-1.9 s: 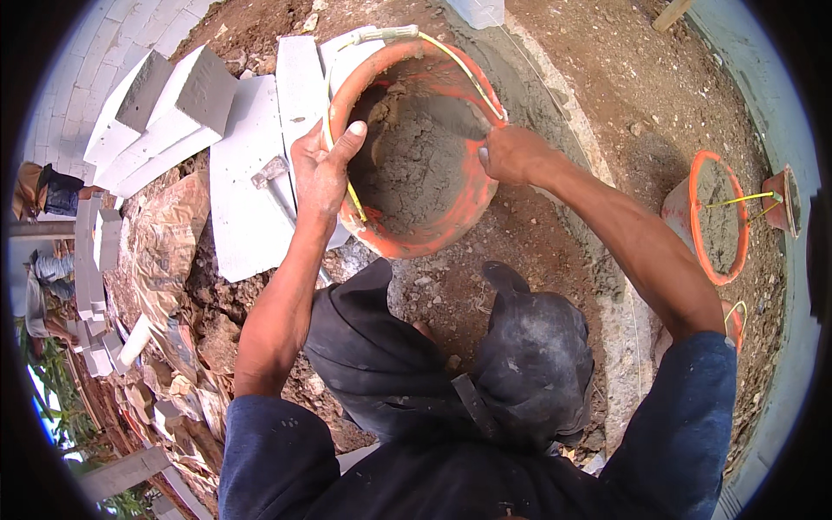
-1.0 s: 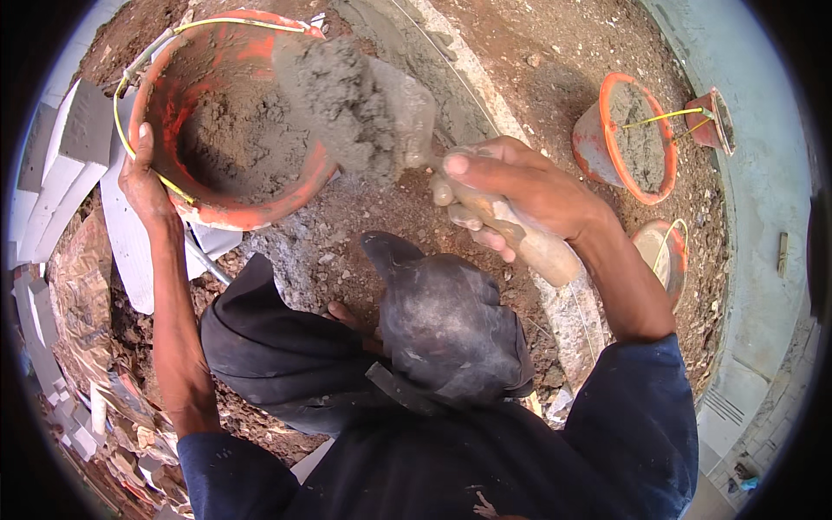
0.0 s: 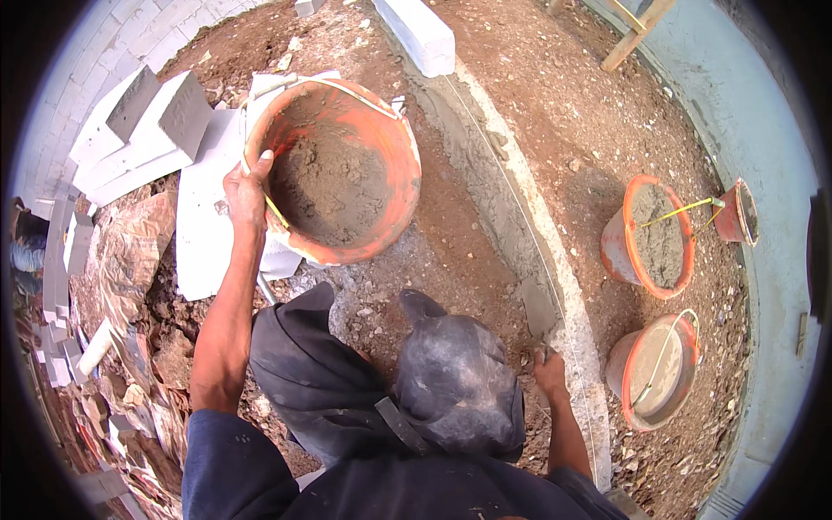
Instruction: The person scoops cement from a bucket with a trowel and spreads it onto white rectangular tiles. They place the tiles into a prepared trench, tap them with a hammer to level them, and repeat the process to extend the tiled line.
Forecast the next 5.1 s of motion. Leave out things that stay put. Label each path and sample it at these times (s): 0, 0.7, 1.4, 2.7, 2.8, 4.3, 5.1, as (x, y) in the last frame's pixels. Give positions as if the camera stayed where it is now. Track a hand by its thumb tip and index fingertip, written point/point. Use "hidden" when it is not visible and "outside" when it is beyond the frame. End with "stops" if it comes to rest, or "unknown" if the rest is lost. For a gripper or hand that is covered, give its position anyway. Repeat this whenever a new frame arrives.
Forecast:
orange mortar bucket: (333, 170) (347, 172) (339, 163) (380, 330) (379, 330) (428, 400) hidden
steel trowel with wooden handle: (541, 325) (470, 184) (459, 183) (405, 354) (405, 354) hidden hidden
left hand: (268, 155)/(269, 149) (303, 153)/(306, 144) (299, 147)/(302, 133) (321, 349)/(314, 341) (314, 346)/(303, 334) (352, 413)/(357, 384) outside
right hand: (534, 351)/(540, 356) (463, 243)/(474, 213) (476, 217)/(453, 187) (498, 458)/(511, 431) (504, 449)/(514, 427) outside outside

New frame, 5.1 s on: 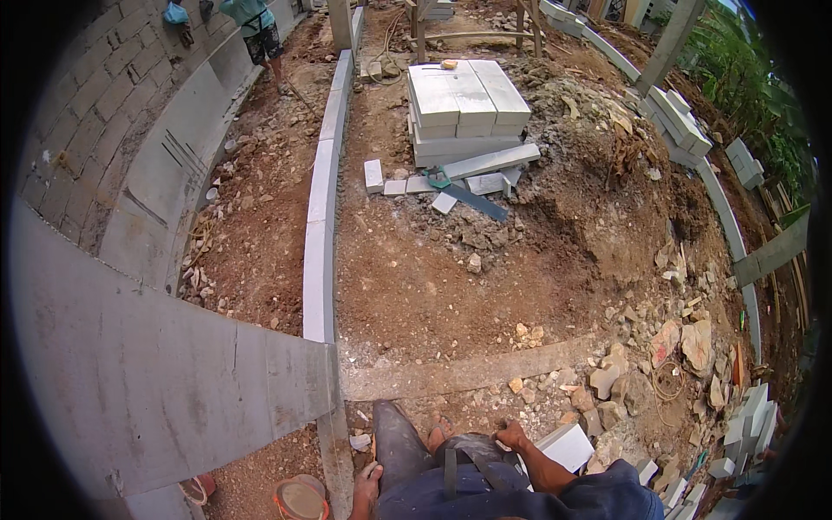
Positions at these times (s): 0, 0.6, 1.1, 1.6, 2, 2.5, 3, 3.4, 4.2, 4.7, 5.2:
orange tape measure: (449, 64) (449, 64) (449, 64) (449, 64) (449, 64) (463, 71) (499, 71) stops
white concrete block with chipped corner: (471, 94) (471, 94) (471, 94) (471, 94) (471, 94) (471, 94) (471, 94) (465, 98) (464, 82) (455, 98) (457, 107)
left hand: (382, 467)/(376, 464) (316, 238)/(314, 241) (322, 228)/(321, 234) (353, 137)/(349, 141) (349, 90)/(346, 96) (378, 87)/(376, 92) (456, 63)/(452, 67) (462, 68)/(450, 73) (457, 52)/(448, 57) (396, 81)/(389, 89) (399, 94)/(388, 108)
right hand: (491, 437)/(496, 425) (471, 346)/(470, 351) (482, 171)/(484, 175) (464, 114)/(471, 117) (441, 87)/(447, 87) (465, 78)/(469, 70) (500, 134)/(497, 149) (492, 127)/(485, 138) (493, 121)/(490, 137) (513, 106)/(525, 127) (518, 113)/(522, 130)

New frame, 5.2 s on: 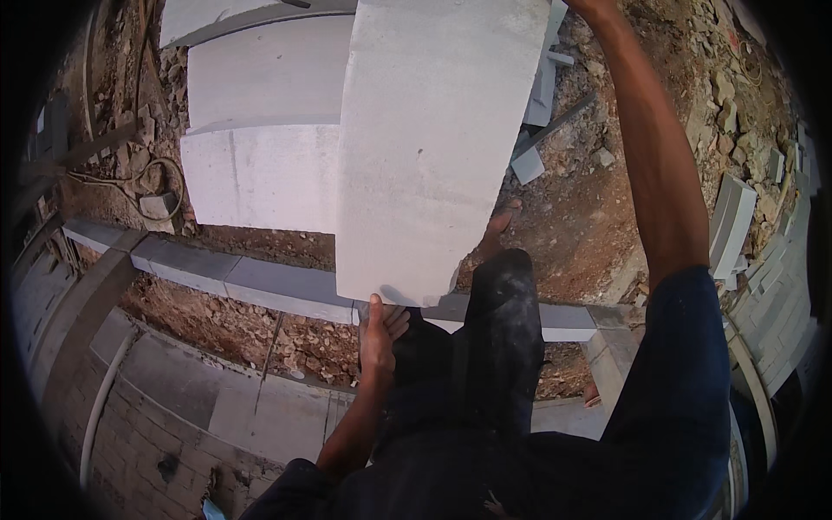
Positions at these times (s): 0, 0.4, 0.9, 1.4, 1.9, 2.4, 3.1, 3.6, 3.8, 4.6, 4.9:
white concrete block with chipped corner: (429, 136) (404, 136) (414, 76) (435, 94) (423, 98) (425, 67) (458, 74) (460, 79) (453, 72) (432, 89) (362, 83)
hand saw with green handle: (553, 126) (553, 126) (553, 126) (553, 126) (553, 126) (542, 144) (642, 45) (591, 40) (587, 52) (692, 121) (637, 105)
left hand: (370, 298)/(395, 307) (300, 101)/(295, 87) (340, 89)/(347, 92) (390, 47)/(372, 62) (400, 41)/(339, 31) (385, 44)/(343, 42) (410, 58)/(375, 51) (416, 60)/(381, 54) (413, 59)/(377, 54) (377, 42)/(353, 55) (315, 43)/(299, 59)
right hand: outside (503, 232)/(489, 210) (447, 203)/(463, 172) (498, 175)/(493, 156) (475, 224)/(477, 225) (474, 174)/(482, 174) (603, 173)/(607, 167) (534, 149)/(562, 133) (517, 184)/(550, 154) (502, 239)/(543, 183) (481, 229)/(514, 156)

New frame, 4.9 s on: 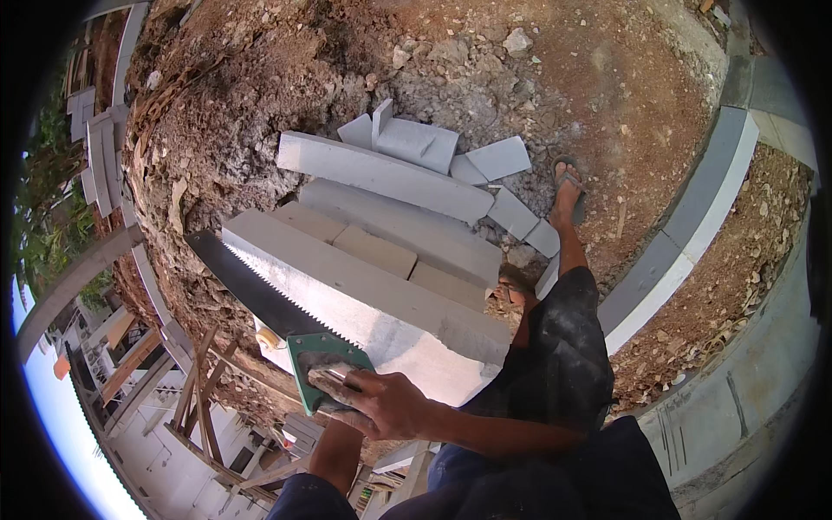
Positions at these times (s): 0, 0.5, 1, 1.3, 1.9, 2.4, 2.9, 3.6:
white concrete block with chipped corner: (370, 312) (364, 303) (347, 291) stops
hand saw with green handle: (279, 316) (248, 287) (230, 381) (240, 382) (228, 391) (237, 380) (257, 369) (224, 312)
left hand: (327, 344)/(339, 345) (339, 343)/(351, 346) (334, 315)/(342, 321) stops
right hand: (341, 418)/(326, 383) (349, 404)/(333, 361) (342, 405)/(334, 367) (349, 408)/(340, 378) (328, 421)/(320, 385) (332, 407)/(322, 373) (376, 405)/(372, 369) (286, 349)/(295, 308)

